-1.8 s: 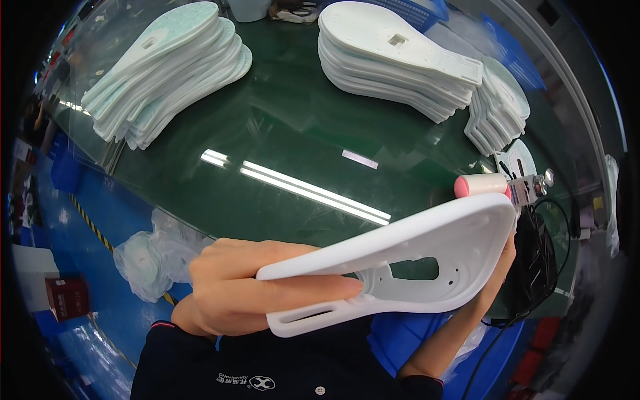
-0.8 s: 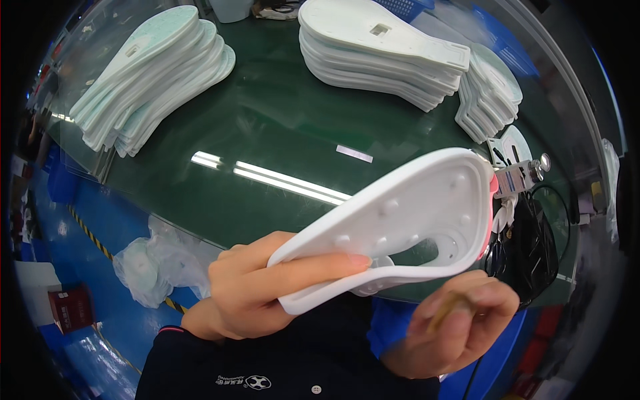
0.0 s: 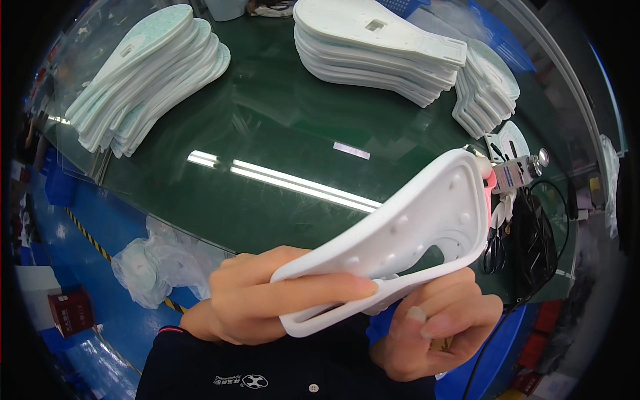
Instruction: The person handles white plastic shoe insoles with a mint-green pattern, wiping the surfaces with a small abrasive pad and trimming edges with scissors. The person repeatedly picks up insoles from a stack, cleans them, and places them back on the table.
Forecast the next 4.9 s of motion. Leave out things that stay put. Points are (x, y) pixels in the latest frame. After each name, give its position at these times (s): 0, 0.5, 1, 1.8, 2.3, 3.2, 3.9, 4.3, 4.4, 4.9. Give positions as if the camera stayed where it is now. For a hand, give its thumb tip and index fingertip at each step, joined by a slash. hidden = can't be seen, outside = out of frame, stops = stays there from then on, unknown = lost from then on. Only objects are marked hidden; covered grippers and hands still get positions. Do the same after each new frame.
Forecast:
white plastic insole with mint-green pattern: (405, 238) (410, 243) (397, 237) (381, 226) (351, 254) (348, 249) (373, 243) (363, 251) (363, 254) (367, 246)
small tan abrasive pad: (436, 338) (423, 335) (437, 328) hidden hidden hidden (436, 222) stops
left hand: (338, 300)/(363, 280) (343, 305)/(373, 288) (338, 296)/(361, 274) (306, 278)/(285, 235) (328, 236)/(327, 199) (315, 225)/(310, 207) (350, 281)/(335, 191) (352, 302)/(364, 277) (352, 307)/(364, 279) (343, 305)/(355, 238)
right hand: (388, 311)/(434, 312) (368, 315)/(409, 316) (402, 307)/(444, 304) (391, 306)/(432, 232) (379, 290)/(391, 276) (381, 283)/(392, 277) (386, 268)/(384, 264) (385, 281)/(389, 283) (385, 281)/(388, 283) (389, 279)/(391, 281)

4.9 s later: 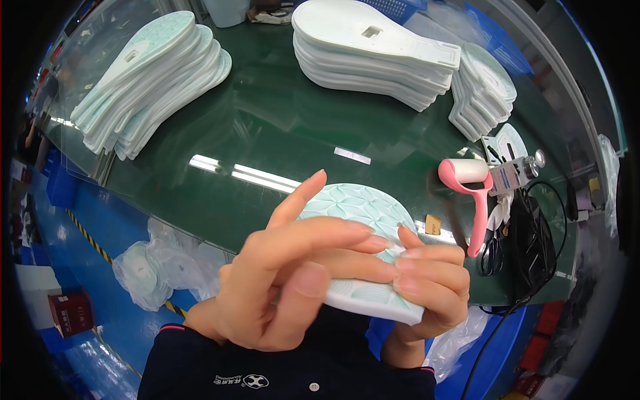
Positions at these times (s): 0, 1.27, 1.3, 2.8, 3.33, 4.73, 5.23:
white plastic insole with mint-green pattern: (360, 245) (350, 244) (350, 244) (357, 261) (343, 262) (318, 257) (325, 250)
small tan abrasive pad: (433, 224) (433, 224) (433, 224) (433, 224) hidden hidden (410, 347)
left hand: (335, 300)/(347, 237) (316, 308)/(384, 299) (313, 314)/(382, 302) (297, 251)/(295, 238) (323, 287)/(317, 273) (313, 304)/(321, 311) (323, 334)/(341, 333)
right hand: (383, 278)/(384, 280) (399, 292)/(394, 292) (400, 293)/(395, 293) (409, 275)/(440, 234) (409, 292)/(460, 260) (451, 223)/(454, 223) (392, 347)/(429, 336)

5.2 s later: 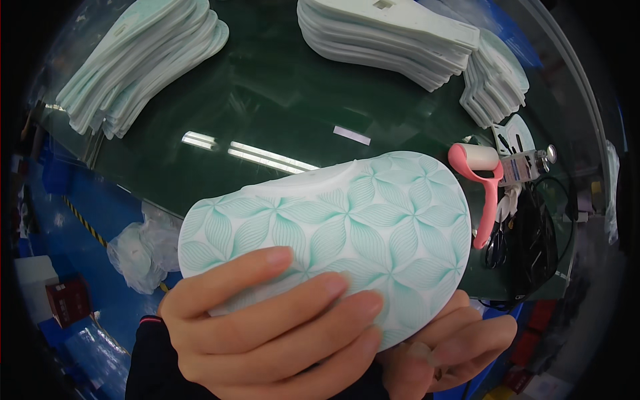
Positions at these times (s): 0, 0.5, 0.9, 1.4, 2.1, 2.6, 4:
white plastic insole with mint-green pattern: (330, 240) (336, 240) (348, 239) (350, 246) (375, 262) (352, 250) (336, 274)
small tan abrasive pad: (436, 368) (435, 351) (436, 346) (436, 340) hidden hidden (460, 189)
left hand: (326, 340)/(347, 340) (337, 324)/(354, 315) (353, 317)/(356, 311) (351, 308)/(347, 294) (358, 335)/(362, 327) (330, 351)/(351, 348) (298, 301)/(265, 234)
right hand: (404, 356)/(446, 344) (400, 321)/(443, 331) (386, 326)/(430, 338) (374, 313)/(424, 323) (437, 355)/(475, 348) (445, 327)/(475, 321) (409, 297)/(432, 250)

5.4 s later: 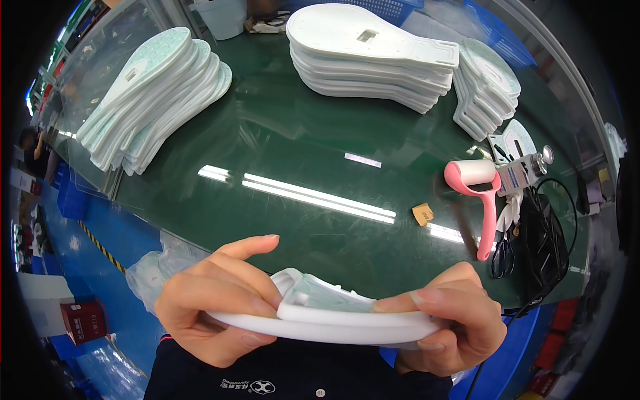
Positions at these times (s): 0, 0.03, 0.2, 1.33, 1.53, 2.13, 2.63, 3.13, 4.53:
white plastic insole with mint-green pattern: (325, 312) (325, 312) (336, 285) (363, 259) (364, 258) (381, 262) (379, 260) (383, 256) (380, 260)
small tan abrasive pad: (423, 214) (423, 214) (423, 214) (419, 227) (424, 231) (431, 265) (440, 333) (431, 332) (470, 236)
left hand: (270, 334)/(246, 306) (273, 330)/(248, 305) (303, 307)/(290, 280) (328, 304)/(350, 278) (323, 304)/(352, 279) (348, 320)/(386, 296) (343, 316)/(382, 297) (356, 302)/(391, 286) (340, 281)/(373, 261)
right hand: (387, 348)/(402, 294) (386, 345)/(404, 291) (377, 309)/(392, 257) (423, 229)/(435, 222) (438, 228)/(445, 227) (391, 347)/(431, 339) (398, 309)/(440, 317) (389, 299)/(426, 302) (469, 233)/(479, 220)

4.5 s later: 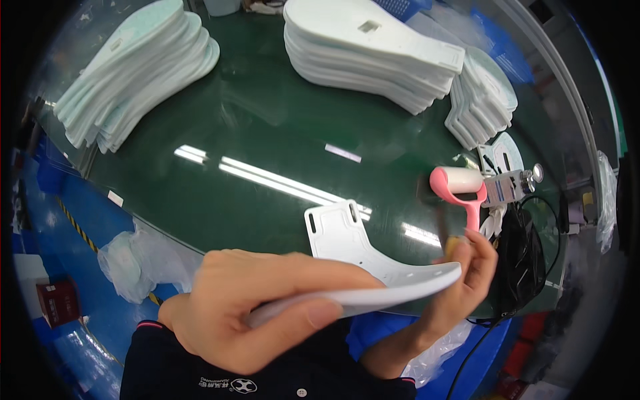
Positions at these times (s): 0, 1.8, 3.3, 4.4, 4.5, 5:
white plastic insole with mint-green pattern: (360, 270) outside outside stops
white plastic insole with mint-green pattern: (119, 40) (119, 40) (113, 48) (370, 213) (379, 210) (392, 236)
small tan abrasive pad: (453, 246) hidden (427, 241) hidden hidden hidden
left hand: (316, 297)/(354, 273) outside (149, 35)/(155, 21) (267, 254)/(227, 149) (269, 272)/(222, 146) (239, 322)/(232, 220)
right hand: (453, 244)/(464, 231) (404, 184)/(376, 163) (341, 253)/(320, 229) (426, 274)/(403, 223) (447, 293)/(425, 237) (425, 319)/(497, 276)

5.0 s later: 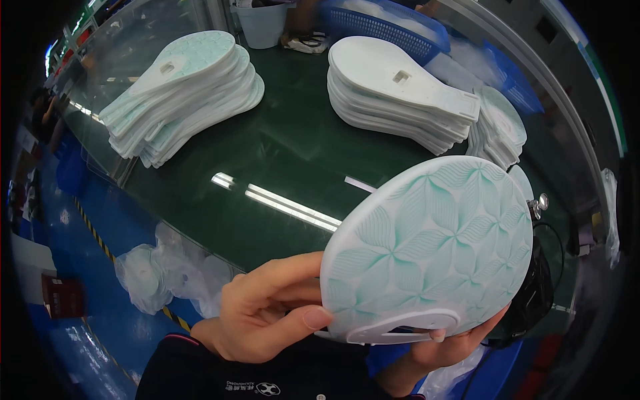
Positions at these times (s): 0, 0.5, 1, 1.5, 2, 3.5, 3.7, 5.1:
white plastic insole with mint-green pattern: (428, 255) (412, 249) (414, 255) (398, 258) (365, 231) (415, 237) (414, 241) (459, 214)
left hand: (320, 319)/(326, 243) (296, 306)/(304, 246) (299, 315)/(312, 262) (281, 310)/(286, 270) (233, 280)/(228, 225) (341, 318)/(318, 228) (335, 313)/(320, 246) (328, 378)/(367, 287)
right hand: (446, 324)/(504, 291) (472, 319)/(491, 276) (426, 326)/(498, 290) (483, 312)/(465, 262) (484, 305)/(450, 243) (469, 301)/(452, 270) (447, 318)/(450, 270) (578, 213)/(503, 143)

